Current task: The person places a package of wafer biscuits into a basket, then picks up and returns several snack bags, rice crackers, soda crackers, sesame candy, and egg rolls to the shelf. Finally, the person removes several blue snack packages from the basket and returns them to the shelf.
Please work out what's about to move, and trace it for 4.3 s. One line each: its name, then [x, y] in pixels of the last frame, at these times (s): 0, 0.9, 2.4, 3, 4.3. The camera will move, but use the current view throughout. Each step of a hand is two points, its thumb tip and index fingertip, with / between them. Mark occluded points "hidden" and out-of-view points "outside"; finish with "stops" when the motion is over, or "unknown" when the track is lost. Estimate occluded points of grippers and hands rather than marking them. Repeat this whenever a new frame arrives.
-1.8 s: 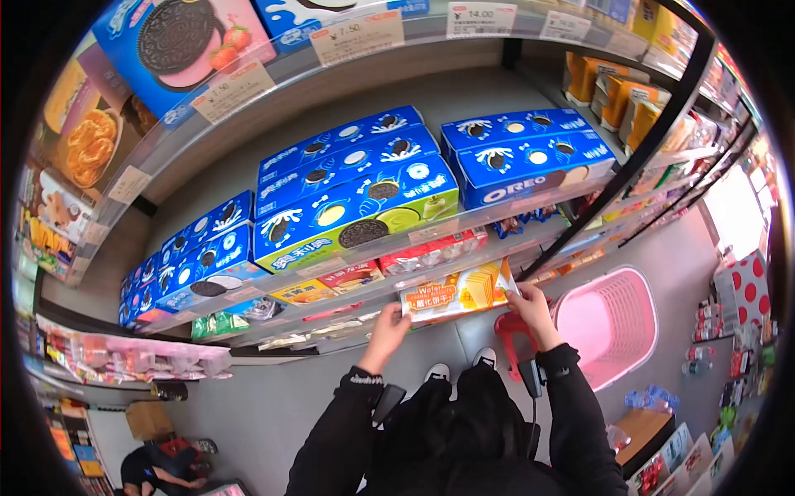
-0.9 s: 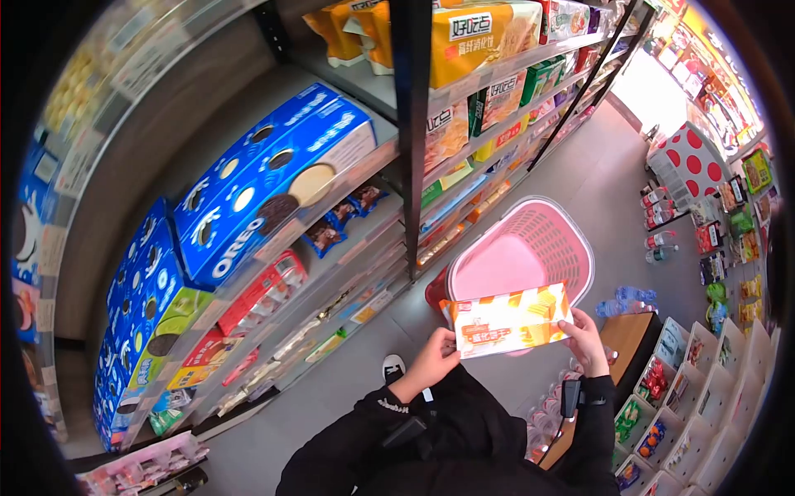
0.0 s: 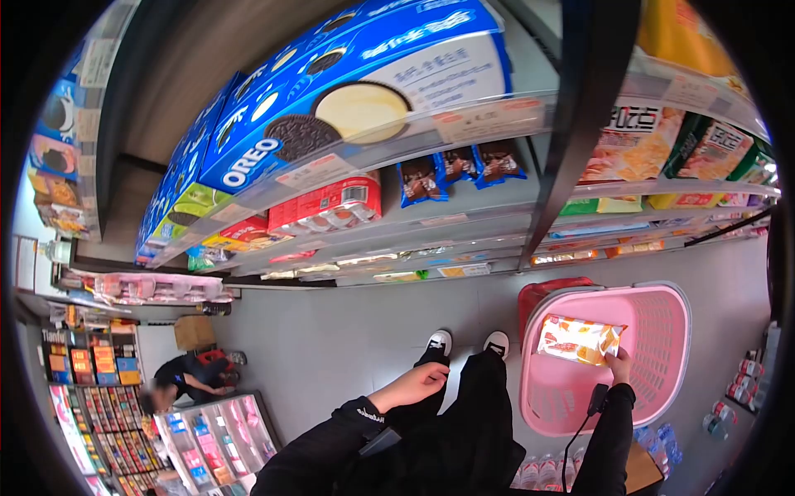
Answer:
orange and white wafer biscuit pack: [580, 340] [597, 336] stops
small red snack bag: [293, 257] [293, 257] [391, 300] [585, 361] [575, 331]
left hand: [442, 383]/[448, 371] [283, 299]/[290, 291] [349, 323]/[349, 308] [539, 395]/[555, 366] [414, 297]/[418, 277]
right hand: [606, 354]/[610, 344] [344, 319]/[345, 299] [408, 319]/[431, 297] [604, 374]/[611, 366] [453, 273]/[458, 259]

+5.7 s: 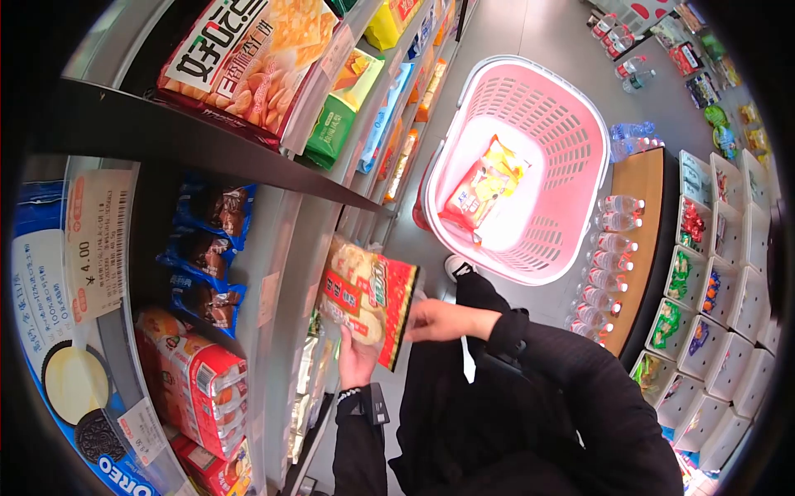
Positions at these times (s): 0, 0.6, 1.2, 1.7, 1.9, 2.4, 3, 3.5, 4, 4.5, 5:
red-edged rice cracker bag: [365, 298] [511, 273] [515, 158] [514, 180] [517, 176] [509, 185] stops
red-edged rice cracker bag: hidden hidden hidden hidden hidden hidden hidden hidden [359, 279] [426, 323] [531, 182]
left hand: [340, 328]/[353, 312] [491, 307]/[480, 276] [520, 150]/[506, 144] [521, 188]/[502, 174] [512, 189]/[496, 170] [366, 312]/[356, 296] [343, 331]/[338, 314] [322, 313]/[327, 304] [332, 311]/[347, 296] [412, 371]/[406, 347] [532, 216]/[508, 176]
right hand: [407, 341]/[402, 333] [601, 248]/[578, 255] [560, 188]/[553, 167] [548, 203]/[540, 182] [543, 208]/[535, 184] [378, 273]/[369, 261] [328, 224]/[328, 228] [329, 232]/[330, 232] [400, 293]/[386, 291] [525, 352]/[497, 337] [583, 235]/[582, 194]

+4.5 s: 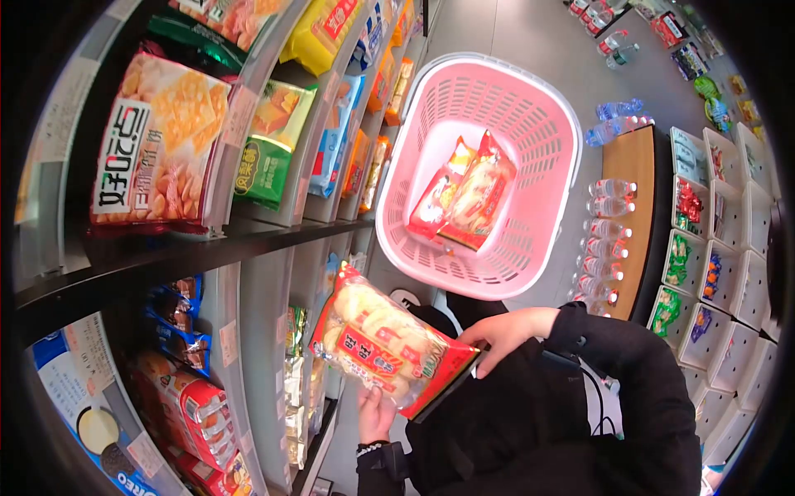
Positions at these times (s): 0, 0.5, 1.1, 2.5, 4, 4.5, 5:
red-edged rice cracker bag: [389, 343] [486, 194] [499, 188] [491, 199] stops
green and yellow snack pack: [296, 330] [296, 330] [296, 330] [296, 339] [445, 168] [431, 172] [431, 172]
left hand: [377, 390]/[374, 365] [475, 239]/[447, 198] [489, 220]/[474, 202] [320, 392]/[325, 383] [441, 204]/[424, 188] [392, 290]/[381, 265] [329, 436]/[321, 426]
right hand: [481, 374]/[455, 358] [539, 254]/[534, 208] [526, 237]/[520, 205] [311, 328]/[311, 326] [501, 230]/[492, 203] [441, 284]/[435, 259] [304, 371]/[297, 361]

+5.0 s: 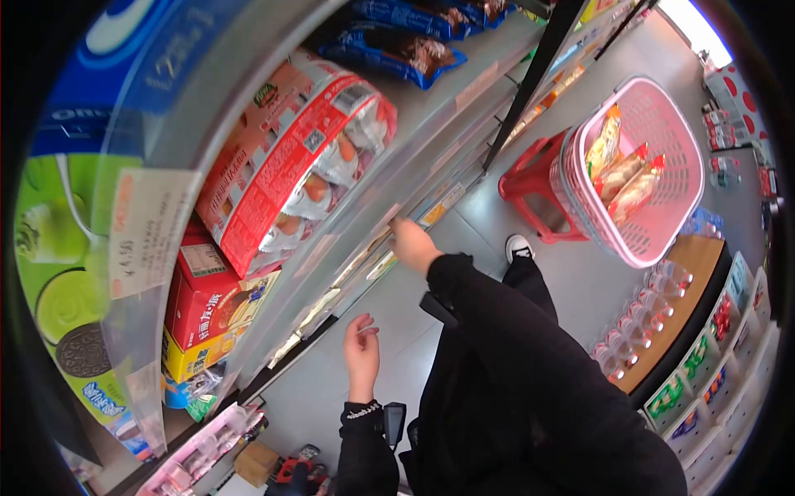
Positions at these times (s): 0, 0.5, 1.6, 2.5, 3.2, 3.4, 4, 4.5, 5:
beige Soda Emperor cracker bag: [360, 262] [358, 262] [511, 266] [669, 157] [654, 117] [649, 126] stops
left hand: [372, 332]/[369, 315] [371, 339]/[374, 328] [477, 310]/[473, 297] [677, 143]/[664, 140] [638, 93]/[638, 107] [641, 121]/[634, 132] [489, 257]/[496, 244] [318, 344]/[324, 333] [310, 353]/[318, 345]
right hand: [393, 239]/[389, 226] [377, 242]/[378, 234] [599, 305]/[603, 303] [704, 208]/[694, 194] [693, 133]/[683, 133] [685, 142]/[676, 144] [665, 187]/[655, 178] [354, 308]/[353, 299] [334, 299]/[335, 296]

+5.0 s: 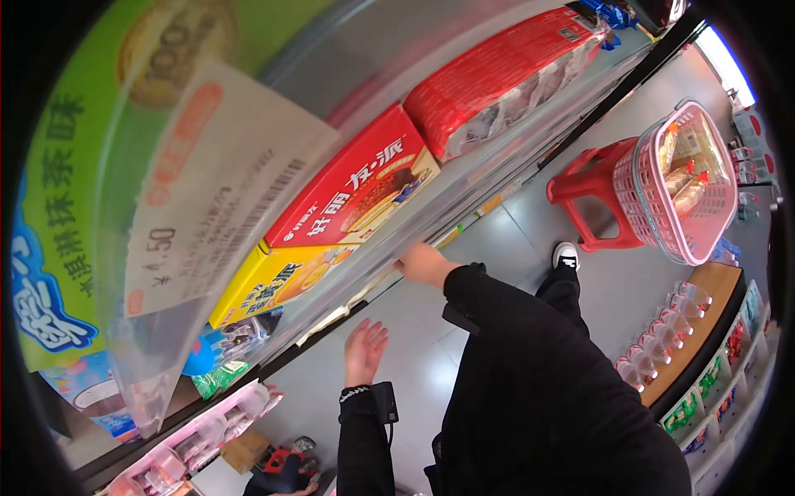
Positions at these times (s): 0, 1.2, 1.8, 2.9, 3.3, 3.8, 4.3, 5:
brown-edged Soda Emperor cracker bag: [379, 275] [706, 213] [701, 172] stops
cream Soda Emperor cracker bag: [325, 322] [325, 322] [325, 322] [325, 322] [325, 322] [327, 319] [345, 335] [496, 340]
left hand: [362, 328]/[369, 321] [701, 228]/[689, 219] [687, 180]/[676, 168] [398, 345]/[395, 329] [350, 384]/[345, 373] [381, 403]/[379, 394] [337, 381]/[355, 368] [480, 387]/[483, 366]
right hand: [405, 264]/[405, 263] [735, 293]/[734, 295] [715, 223]/[719, 230] [505, 336]/[498, 317] [354, 332]/[352, 322] [334, 312]/[345, 305] [378, 321]/[376, 321] [584, 365]/[580, 366]

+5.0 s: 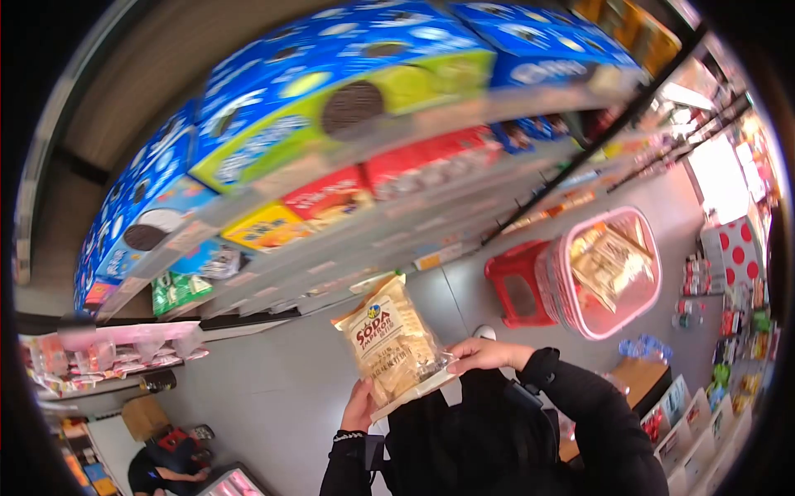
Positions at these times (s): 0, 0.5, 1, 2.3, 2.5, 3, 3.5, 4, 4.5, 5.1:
cream Soda Emperor cracker bag: [390, 343] [547, 332] [601, 321] [613, 302] [596, 298] [610, 301] [623, 292] [633, 263] [622, 252] [604, 256]
left hand: [369, 377]/[377, 366] [506, 362]/[503, 349] [565, 347]/[555, 331] [597, 326]/[582, 299] [579, 318]/[566, 296] [594, 308]/[587, 296] [614, 289]/[607, 287] [605, 247]/[600, 233] [594, 266]/[593, 253] [579, 289]/[575, 278]
right hand: [450, 371]/[449, 375] [598, 371]/[591, 373] [637, 368]/[628, 369] [646, 336]/[626, 318] [629, 334]/[609, 316] [625, 339]/[616, 324] [638, 325]/[629, 317] [641, 281]/[638, 279] [637, 278]/[631, 274] [624, 287]/[628, 273]

